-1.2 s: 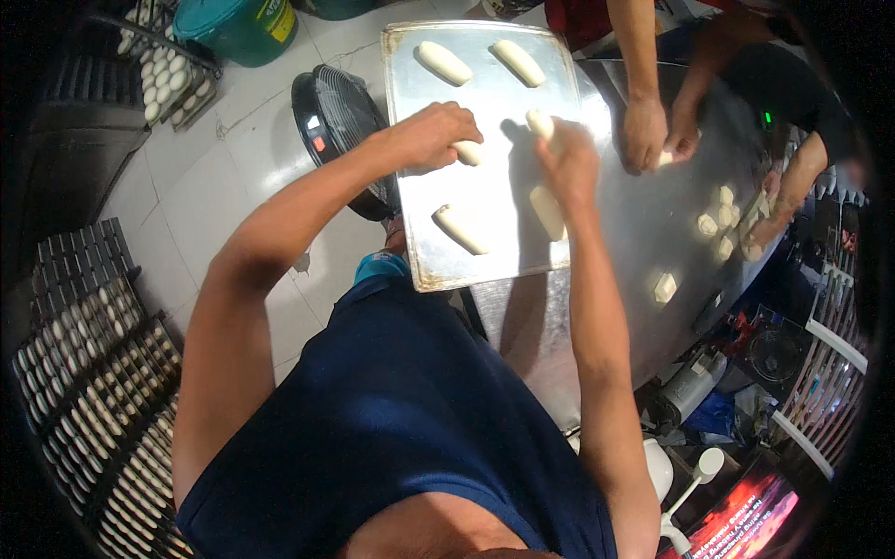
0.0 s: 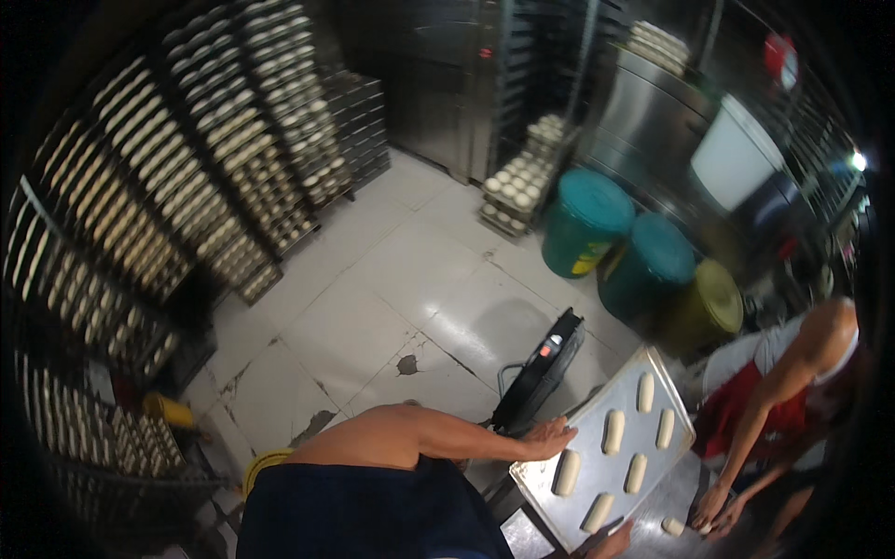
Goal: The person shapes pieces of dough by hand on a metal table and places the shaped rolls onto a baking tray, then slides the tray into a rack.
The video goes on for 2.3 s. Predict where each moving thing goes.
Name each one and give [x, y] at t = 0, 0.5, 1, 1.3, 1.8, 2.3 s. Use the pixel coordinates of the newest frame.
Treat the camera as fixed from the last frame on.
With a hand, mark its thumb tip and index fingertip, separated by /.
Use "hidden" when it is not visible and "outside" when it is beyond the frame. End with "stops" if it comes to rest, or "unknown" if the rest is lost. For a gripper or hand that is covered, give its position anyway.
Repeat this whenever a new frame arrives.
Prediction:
metal baking tray: [610, 450] [552, 383] [356, 261] [261, 278] [210, 359] [202, 383]
oblong dough roll: [614, 430] [553, 361] [344, 251] [250, 279] [210, 372] [202, 396]
oblong dough roll: [636, 472] [597, 400] [381, 245] [275, 251] [210, 336] [200, 367]
left hand: [576, 431]/[561, 432] [477, 389]/[487, 371] [303, 292]/[304, 300] [235, 319]/[239, 327] [210, 396]/[218, 400] [209, 412]/[215, 415]
right hand: [627, 521]/[620, 523] [597, 471]/[597, 466] [437, 274]/[449, 276] [319, 247]/[322, 258] [230, 311]/[238, 316] [209, 346]/[215, 351]

